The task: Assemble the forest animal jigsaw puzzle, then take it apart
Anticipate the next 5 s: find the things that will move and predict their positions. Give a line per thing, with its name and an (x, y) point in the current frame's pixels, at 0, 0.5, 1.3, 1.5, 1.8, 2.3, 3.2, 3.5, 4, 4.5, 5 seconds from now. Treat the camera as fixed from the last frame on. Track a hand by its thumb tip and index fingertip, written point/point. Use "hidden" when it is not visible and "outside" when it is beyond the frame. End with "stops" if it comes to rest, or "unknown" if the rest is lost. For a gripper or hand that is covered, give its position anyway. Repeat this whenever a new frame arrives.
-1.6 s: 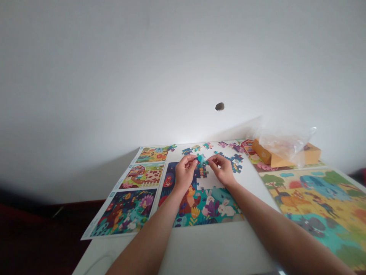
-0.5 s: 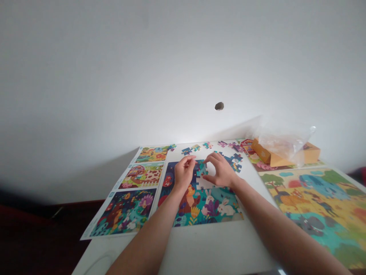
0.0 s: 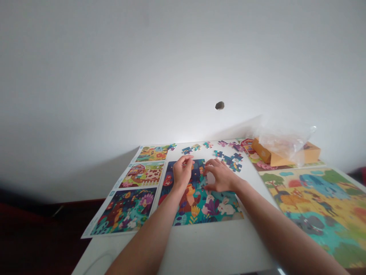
teal jigsaw piece: (204, 180) (204, 180) (203, 180) (203, 180) (203, 180) (203, 171) (206, 159) stops
left hand: (192, 159)/(194, 158) (191, 159)/(193, 158) (191, 160)/(193, 158) (192, 160)/(193, 158) (192, 160)/(194, 159) (196, 161)/(197, 158) (201, 163)/(201, 158) stops
right hand: (206, 190)/(205, 176) (206, 189)/(206, 177) (206, 189)/(205, 177) (208, 186)/(205, 177) (208, 188)/(205, 177) (209, 169)/(208, 166) (213, 159)/(212, 156) stops

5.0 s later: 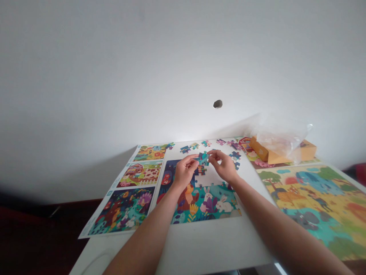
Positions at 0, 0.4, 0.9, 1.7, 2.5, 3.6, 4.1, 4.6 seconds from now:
teal jigsaw piece: (204, 158) (204, 160) (207, 161) (213, 162) stops
dark blue and purple jigsaw piece: (236, 155) (236, 155) (234, 155) (232, 154) (202, 157) stops
right hand: (210, 159)/(208, 154) (204, 166)/(204, 157) (228, 156)/(228, 151) (234, 157)/(236, 152) (208, 157)/(208, 158) (209, 157)/(207, 155) (206, 165)/(204, 154) (206, 165)/(205, 154)

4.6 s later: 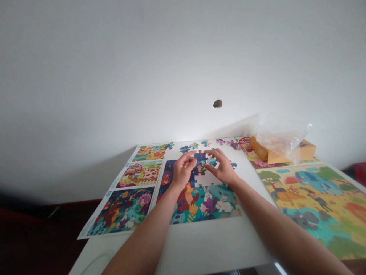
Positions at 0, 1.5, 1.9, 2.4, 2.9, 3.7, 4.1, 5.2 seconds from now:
dark blue and purple jigsaw piece: (201, 158) (200, 176) stops
left hand: (197, 160)/(196, 153) (195, 163)/(198, 159) (196, 163)/(199, 160) (199, 166)/(202, 156) (198, 166)/(201, 156) (193, 164)/(196, 155) (192, 165)/(196, 157) (189, 167)/(197, 160)
right hand: (206, 165)/(205, 153) (206, 188)/(203, 174) (207, 187)/(203, 174) (206, 186)/(202, 174) (206, 186)/(204, 174) (216, 180)/(204, 178) (215, 182)/(203, 178) (211, 181)/(200, 179)

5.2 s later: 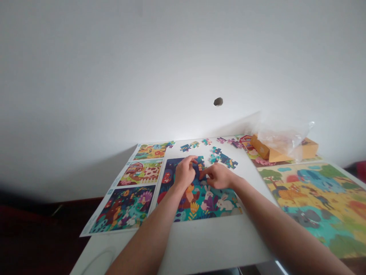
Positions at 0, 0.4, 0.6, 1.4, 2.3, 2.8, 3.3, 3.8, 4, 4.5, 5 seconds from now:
teal jigsaw piece: (214, 159) (214, 159) (214, 159) (217, 157) (201, 155) (202, 155) (207, 157) (208, 156) (207, 156) (203, 155) (202, 155)
left hand: (190, 166)/(198, 159) (195, 173)/(204, 164) (198, 175)/(205, 163) (198, 174)/(205, 163) (198, 159)/(197, 150) (201, 161)/(199, 151) (203, 162)/(200, 153) (201, 161)/(202, 159) (202, 161)/(200, 152) (200, 160)/(199, 152) (198, 159)/(197, 152)
right hand: (212, 180)/(201, 177) (209, 180)/(203, 177) (206, 180)/(203, 176) (217, 161)/(221, 156) (206, 160)/(206, 156) (209, 161)/(206, 153) (213, 154)/(212, 148) (211, 153)/(211, 158) (210, 153)/(211, 158) (207, 160)/(207, 149) (206, 163)/(205, 149)

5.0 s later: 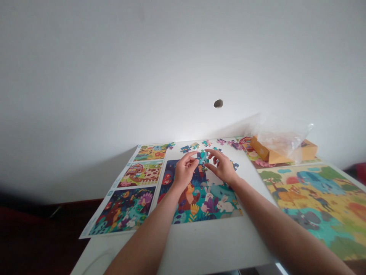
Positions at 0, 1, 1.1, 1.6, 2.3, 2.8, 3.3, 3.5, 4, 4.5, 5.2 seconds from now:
teal jigsaw piece: (202, 157) (204, 159) (205, 159) (216, 156) (217, 158) (216, 160) (235, 148) (231, 153) stops
dark teal jigsaw piece with orange streak: (236, 166) (236, 166) (236, 166) (236, 166) (236, 166) (236, 166) (236, 166) (234, 166) (230, 167) (206, 161) (192, 154)
left hand: (199, 160)/(197, 153) (200, 163)/(200, 155) (199, 162)/(198, 153) (194, 163)/(195, 153) (204, 173)/(209, 173) (199, 169)/(203, 166) (199, 169)/(202, 166) (199, 169)/(202, 166) (199, 169)/(202, 165) (205, 168)/(201, 154) (191, 160)/(187, 148)
right hand: (206, 164)/(205, 151) (206, 165)/(206, 153) (207, 163)/(208, 152) (216, 161)/(218, 153) (217, 162)/(220, 155) (216, 163)/(219, 156) (234, 150)/(240, 149) (229, 154)/(234, 154) (227, 166)/(235, 162) (211, 155)/(214, 165) (220, 155)/(219, 158)

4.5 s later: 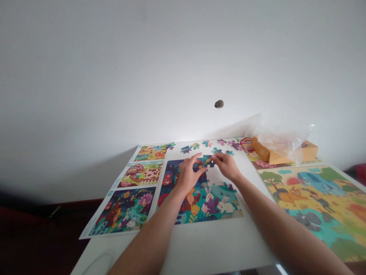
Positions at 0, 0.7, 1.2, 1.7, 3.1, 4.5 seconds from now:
dark teal jigsaw piece with orange streak: (207, 161) (192, 154) (204, 159) stops
left hand: (205, 168)/(201, 154) (192, 160)/(187, 149) (200, 165)/(199, 151) stops
right hand: (212, 156)/(214, 165) (220, 155)/(220, 159) (208, 164)/(207, 150) stops

